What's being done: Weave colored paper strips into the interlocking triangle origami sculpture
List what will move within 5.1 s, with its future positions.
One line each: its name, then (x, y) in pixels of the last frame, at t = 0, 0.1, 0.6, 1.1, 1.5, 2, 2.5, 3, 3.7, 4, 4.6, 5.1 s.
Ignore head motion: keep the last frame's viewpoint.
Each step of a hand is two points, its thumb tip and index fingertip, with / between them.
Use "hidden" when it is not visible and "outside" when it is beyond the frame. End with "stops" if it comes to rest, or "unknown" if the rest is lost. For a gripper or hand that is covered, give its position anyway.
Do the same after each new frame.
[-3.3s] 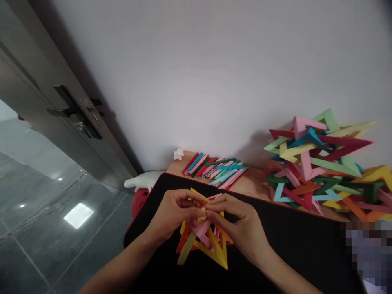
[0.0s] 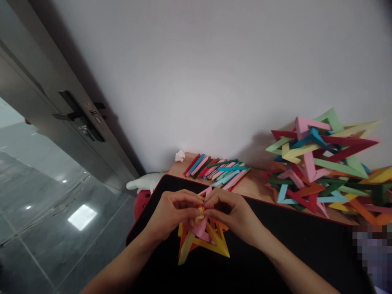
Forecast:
pink, yellow and orange origami triangle sculpture: (203, 226) (203, 226) (202, 225) (202, 225) (200, 221) (198, 220) (202, 216) (206, 213) (208, 217) (208, 215) (202, 203) (213, 225)
left hand: (204, 214)/(206, 208) (205, 214)/(205, 208) (203, 211)/(203, 207) (203, 211)/(204, 207) (195, 205)/(201, 205) (174, 214)/(178, 203) (184, 231)/(186, 209) (187, 214)/(191, 211) (200, 186)/(212, 194) (203, 183)/(212, 192) (205, 236)/(205, 213) (209, 238)/(215, 213)
right hand: (203, 211)/(206, 214) (202, 212)/(207, 215) (202, 210)/(206, 213) (203, 209)/(207, 214) (210, 199)/(208, 202) (218, 242)/(210, 229) (229, 214)/(225, 215) (230, 193)/(228, 194) (232, 195)/(228, 194) (231, 194)/(228, 195) (223, 183)/(221, 188) (202, 177)/(207, 184)

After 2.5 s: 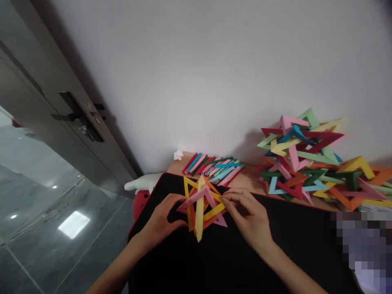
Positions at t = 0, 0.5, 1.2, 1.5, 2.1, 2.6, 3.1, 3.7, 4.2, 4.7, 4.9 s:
pink, yellow and orange origami triangle sculpture: (202, 206) (205, 202) (207, 205) (207, 204) (202, 193) (212, 211) (212, 209) (213, 205) (217, 197) (215, 192) (215, 192)
left hand: (185, 221)/(187, 200) (188, 204)/(191, 201) (199, 178)/(210, 184) (202, 176)/(210, 183) (205, 220)/(205, 200) (209, 220)/(214, 199) (211, 212)/(214, 196) (208, 188)/(207, 202) (211, 185)/(215, 174) (215, 180)/(218, 171) (214, 182)/(216, 174)
right hand: (225, 202)/(222, 203) (226, 183)/(224, 185) (228, 185)/(224, 185) (227, 184)/(224, 186) (220, 175)/(218, 180) (201, 171)/(205, 177) (228, 163)/(217, 160) (216, 196)/(221, 191) (218, 188)/(219, 184) (217, 179)/(218, 180) (214, 177)/(217, 181)

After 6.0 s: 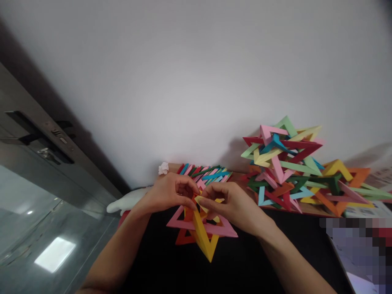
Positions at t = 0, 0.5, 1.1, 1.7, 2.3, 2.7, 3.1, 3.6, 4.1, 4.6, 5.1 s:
pink, yellow and orange origami triangle sculpture: (202, 221) (201, 222) (201, 221) (201, 222) (201, 222) (201, 221) (202, 222) (198, 222) (201, 229) (194, 242) (192, 243)
left hand: (199, 211)/(199, 197) (199, 210)/(199, 197) (198, 209)/(198, 197) (199, 209)/(199, 196) (197, 207)/(199, 196) (198, 207)/(197, 198) (198, 205)/(200, 198) (199, 204)/(199, 199) (194, 204)/(200, 205) (193, 201)/(191, 199) (192, 218)/(196, 202)
right hand: (197, 201)/(203, 207) (199, 200)/(203, 208) (198, 201)/(202, 208) (199, 201)/(202, 209) (199, 203)/(200, 199) (199, 203)/(189, 196) (199, 203)/(191, 199) (197, 201)/(194, 196) (195, 211)/(199, 207) (200, 211)/(199, 214) (193, 210)/(192, 211)

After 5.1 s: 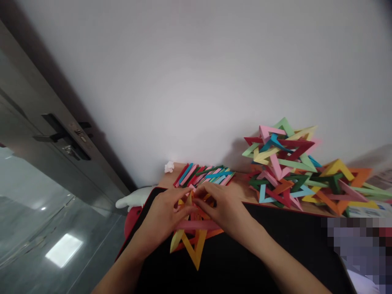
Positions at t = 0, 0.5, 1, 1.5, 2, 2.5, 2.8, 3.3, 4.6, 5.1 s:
pink, yellow and orange origami triangle sculpture: (195, 225) (194, 226) (194, 226) (192, 228) (193, 230) (193, 231) (192, 232) stops
left hand: (195, 206)/(198, 193) (194, 206)/(197, 191) (195, 207)/(198, 192) (195, 208)/(195, 195) (195, 211)/(195, 196) (198, 209)/(196, 196) (197, 208)/(196, 197) (196, 211)/(197, 200) (192, 207)/(192, 201) (195, 208)/(197, 202)
right hand: (196, 198)/(195, 199) (196, 200)/(190, 198) (197, 199)/(189, 202) (196, 200)/(193, 201) (197, 203)/(194, 202) (195, 208)/(195, 205) (195, 207)/(195, 206) (195, 209)/(194, 208) (196, 205)/(187, 204) (196, 211)/(193, 216)

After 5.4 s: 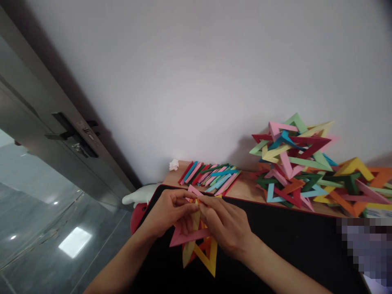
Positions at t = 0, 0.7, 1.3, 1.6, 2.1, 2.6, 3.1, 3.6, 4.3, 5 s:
left hand: (204, 208)/(203, 200) (202, 212)/(204, 204) (201, 212)/(203, 204) (203, 213)/(204, 205) (204, 214)/(204, 203) (203, 214)/(202, 206) (202, 213)/(201, 208) (202, 214)/(201, 206) (202, 213)/(200, 208) (202, 216)/(201, 211)
right hand: (204, 212)/(199, 214) (202, 209)/(198, 206) (201, 208)/(198, 209) (201, 211)/(199, 208) (202, 212)/(199, 210) (206, 213)/(198, 212) (205, 215)/(198, 217) (204, 211)/(201, 215) (200, 211)/(200, 210) (203, 212)/(200, 214)

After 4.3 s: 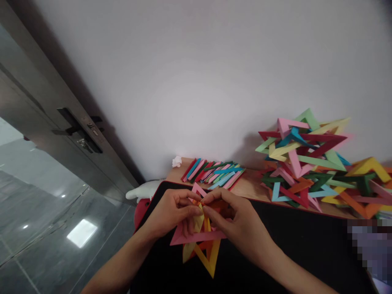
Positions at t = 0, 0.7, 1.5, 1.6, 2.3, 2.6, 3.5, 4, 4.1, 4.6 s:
right hand: (203, 208)/(203, 207) (207, 209)/(204, 211) (214, 217)/(200, 214) (214, 218)/(200, 213) (209, 218)/(201, 217) (207, 214)/(205, 217) (206, 212)/(206, 212) (206, 210)/(205, 211) (207, 210)/(205, 210) (209, 209)/(205, 213)

